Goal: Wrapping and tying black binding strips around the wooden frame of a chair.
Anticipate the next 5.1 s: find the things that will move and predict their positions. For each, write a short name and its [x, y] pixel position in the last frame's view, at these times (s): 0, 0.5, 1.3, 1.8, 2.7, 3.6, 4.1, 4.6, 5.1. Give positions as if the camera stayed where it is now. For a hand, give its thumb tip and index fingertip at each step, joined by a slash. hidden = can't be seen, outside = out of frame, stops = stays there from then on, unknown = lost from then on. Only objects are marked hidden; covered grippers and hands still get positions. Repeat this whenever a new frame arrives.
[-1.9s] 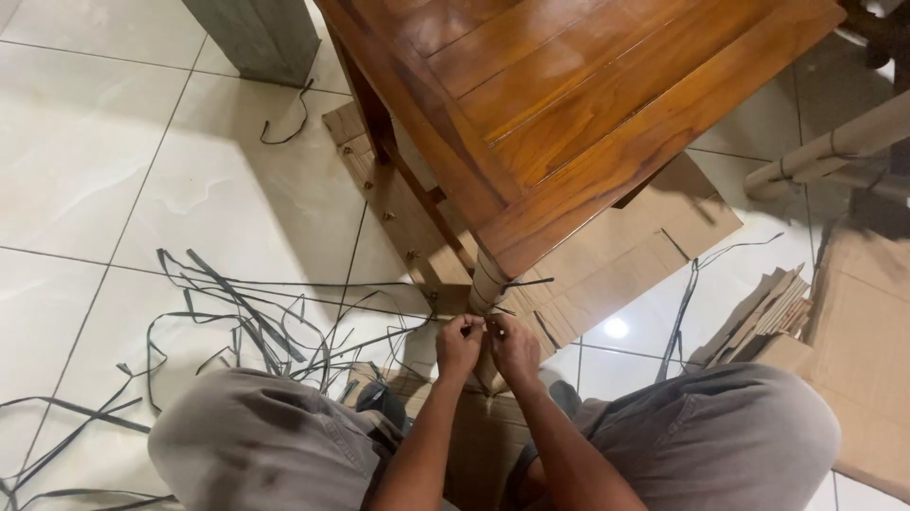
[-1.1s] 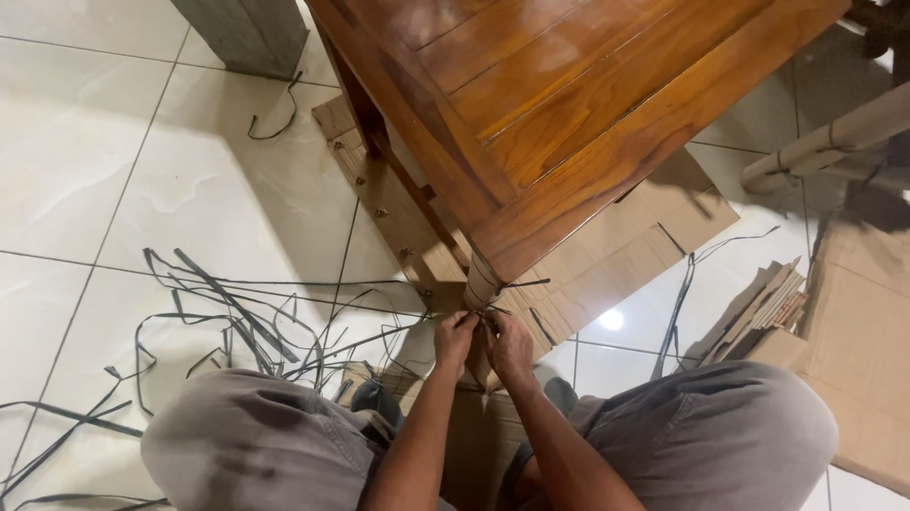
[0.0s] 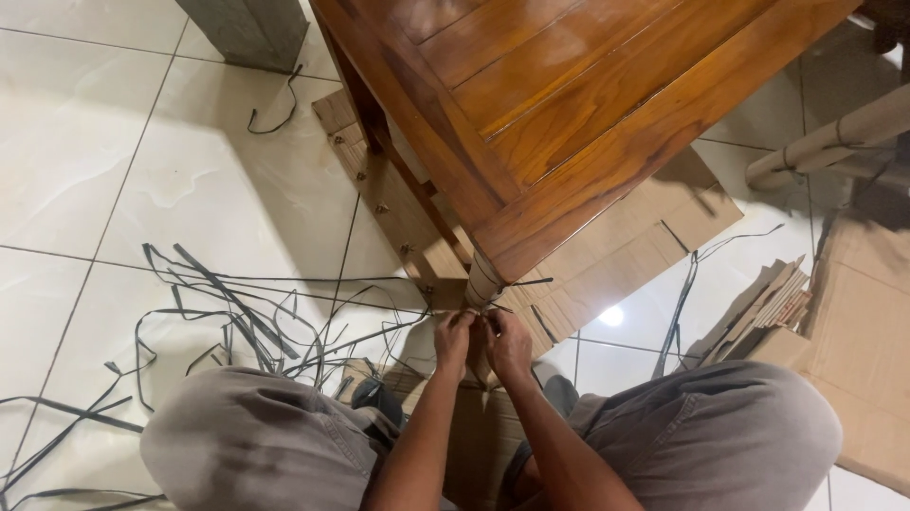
right hand: [483, 323]/[486, 317] [484, 321]/[487, 318] [483, 324]/[486, 318] [485, 324]/[487, 319] [487, 315]/[489, 318] [496, 324]/[500, 328] [497, 328]/[503, 339] [492, 335]/[487, 336] [488, 342]/[483, 342]

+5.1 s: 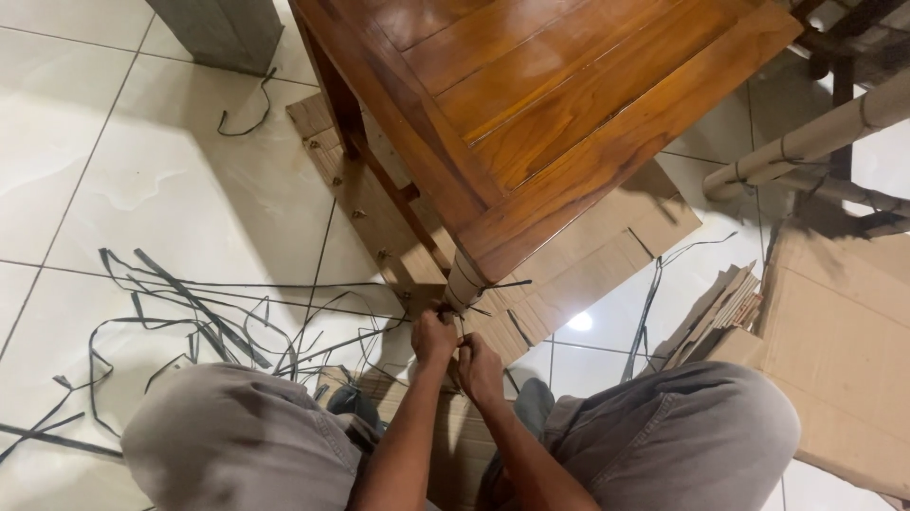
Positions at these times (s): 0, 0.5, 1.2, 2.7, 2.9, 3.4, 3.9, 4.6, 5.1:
varnished wooden chair: [518, 64] [518, 64] [518, 64] [533, 46] [535, 43] [556, 40] [562, 43] [557, 56] [561, 68]
black binding strip: [459, 321] [484, 306] [484, 306] [484, 306] [484, 306] hidden hidden hidden hidden
left hand: [445, 314]/[444, 325] [441, 269]/[439, 268] [384, 94]/[374, 75] [326, 0]/outside [322, 14]/[341, 23] [363, 48]/[352, 45] [394, 125]/[374, 110] [405, 188]/[380, 163] [401, 216]/[374, 205]
right hand: [465, 347]/[460, 346] [516, 298]/[511, 286] [488, 241]/[518, 166] [568, 253]/[647, 206] [573, 260]/[644, 223] [658, 232]/[722, 184] [734, 192]/[757, 132] [789, 169]/[785, 135] [794, 207]/[774, 185]

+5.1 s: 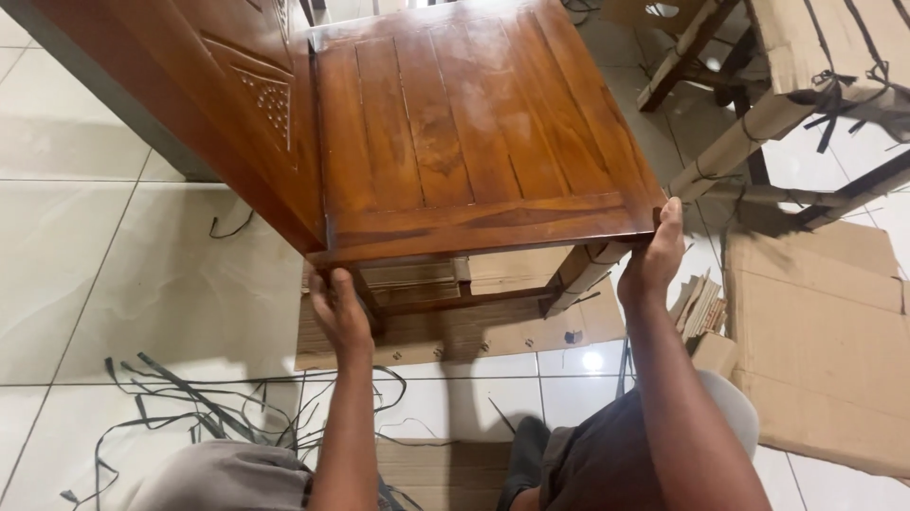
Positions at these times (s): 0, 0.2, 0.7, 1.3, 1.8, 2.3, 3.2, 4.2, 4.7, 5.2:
varnished wooden chair: [462, 128] [460, 129] [462, 139] [442, 136] stops
folded cardboard strip: hidden hidden hidden hidden hidden [673, 334] [654, 329] [650, 329] [696, 323] [566, 314]
left hand: [342, 271]/[321, 266] [380, 303]/[344, 302] [460, 374]/[456, 367] [491, 393]/[491, 390] [498, 393]/[499, 391] [498, 393]/[499, 392] [501, 394]/[502, 393] [501, 394]/[501, 393] [514, 398]/[516, 398] [542, 338]/[537, 336]
right hand: [673, 209]/[658, 195] [676, 208]/[649, 195] [661, 224]/[629, 205] [621, 308]/[617, 312] [638, 379]/[641, 375] [634, 383]/[626, 376] [624, 386]/[632, 384] [614, 378]/[613, 387] [643, 369]/[632, 375] [544, 393]/[545, 385]

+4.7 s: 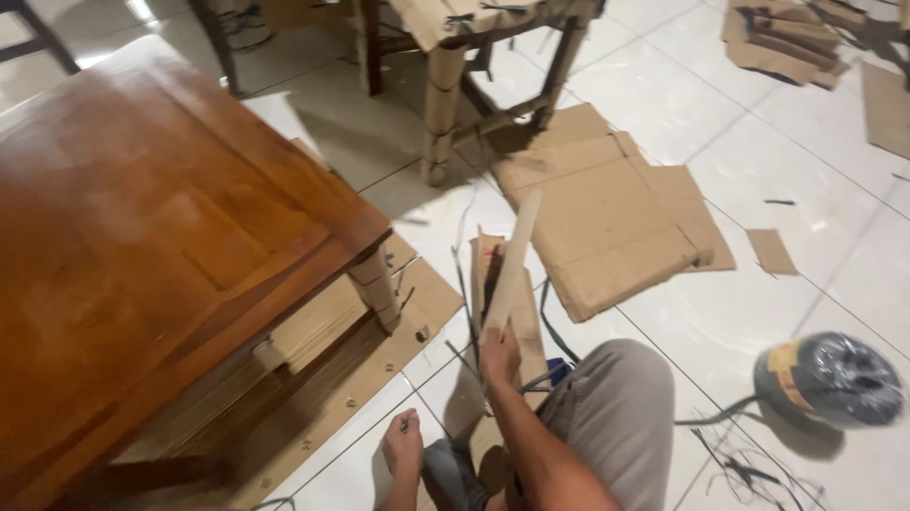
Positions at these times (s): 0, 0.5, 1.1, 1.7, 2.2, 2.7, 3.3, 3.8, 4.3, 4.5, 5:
folded cardboard strip: [513, 263] [410, 318] [405, 334] [294, 398] [263, 420] [297, 389] [305, 378] stops
left hand: [412, 417]/[415, 414] [400, 355]/[399, 351] [409, 377]/[387, 338] [296, 414]/[295, 381] [262, 433]/[259, 393] [314, 388]/[312, 349] [293, 404]/[278, 369] [301, 410]/[285, 378] [298, 402]/[281, 371] [297, 413]/[286, 377] [297, 406]/[288, 382]
right hand: [496, 326]/[492, 333] [429, 401]/[428, 393] [379, 449]/[380, 442] [356, 454]/[362, 447] [346, 441]/[343, 430] [357, 360]/[334, 338] [347, 361]/[328, 339] [347, 366]/[332, 349] [344, 364]/[336, 353] [345, 363]/[339, 359] [354, 376]/[333, 347]

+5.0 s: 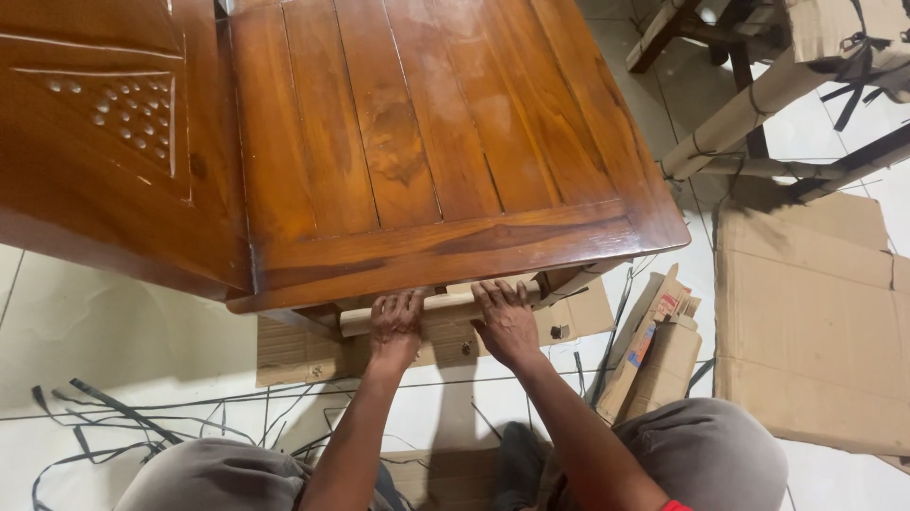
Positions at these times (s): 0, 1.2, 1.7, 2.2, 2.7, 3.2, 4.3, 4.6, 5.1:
left hand: [418, 320]/[423, 296] [415, 318]/[430, 292] [405, 315]/[386, 329] [428, 316]/[417, 319] [427, 326]/[416, 287] [387, 342]/[377, 341] [296, 453]/[280, 451] [283, 454]/[266, 447] [276, 452]/[254, 436]
right hand: [477, 324]/[475, 289] [472, 299]/[481, 306] [463, 298]/[470, 298] [476, 314]/[475, 302] [474, 318]/[472, 286] [445, 325]/[447, 278] [340, 423]/[337, 410] [335, 435]/[336, 422] [352, 428]/[350, 420]

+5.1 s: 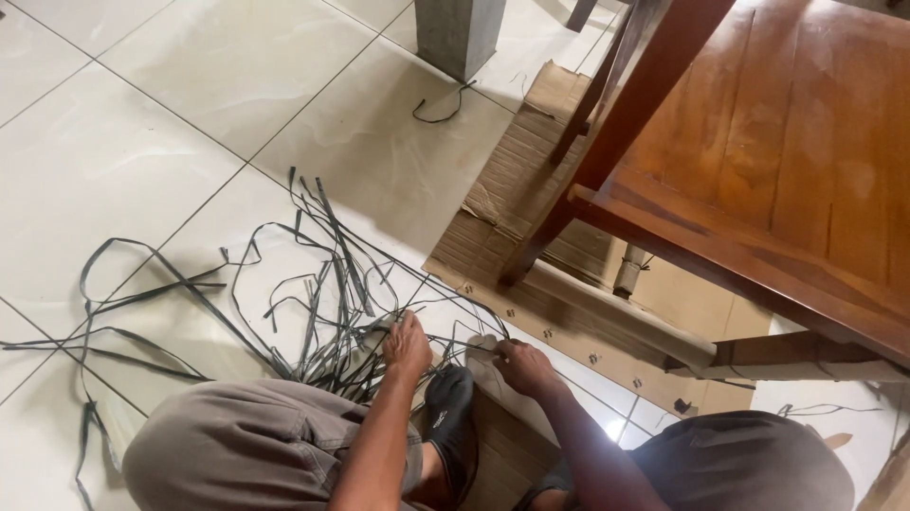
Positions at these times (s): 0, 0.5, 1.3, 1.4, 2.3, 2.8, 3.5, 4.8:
black binding strip: [462, 343] [486, 323] [494, 316] [495, 317] [497, 313] [515, 328] [609, 349] [668, 365]
left hand: [422, 342]/[412, 320] [487, 313]/[492, 305] [495, 295]/[491, 291] [494, 293]/[490, 291] [444, 276]/[441, 275] [510, 305]/[511, 301] [618, 333]/[613, 329] [680, 349]/[682, 351]
right hand: [498, 362]/[497, 356] [489, 328]/[490, 311] [498, 326]/[500, 329] [498, 328]/[506, 316] [539, 341]/[534, 346] [528, 330]/[525, 318] [611, 357]/[604, 361] [687, 356]/[681, 365]

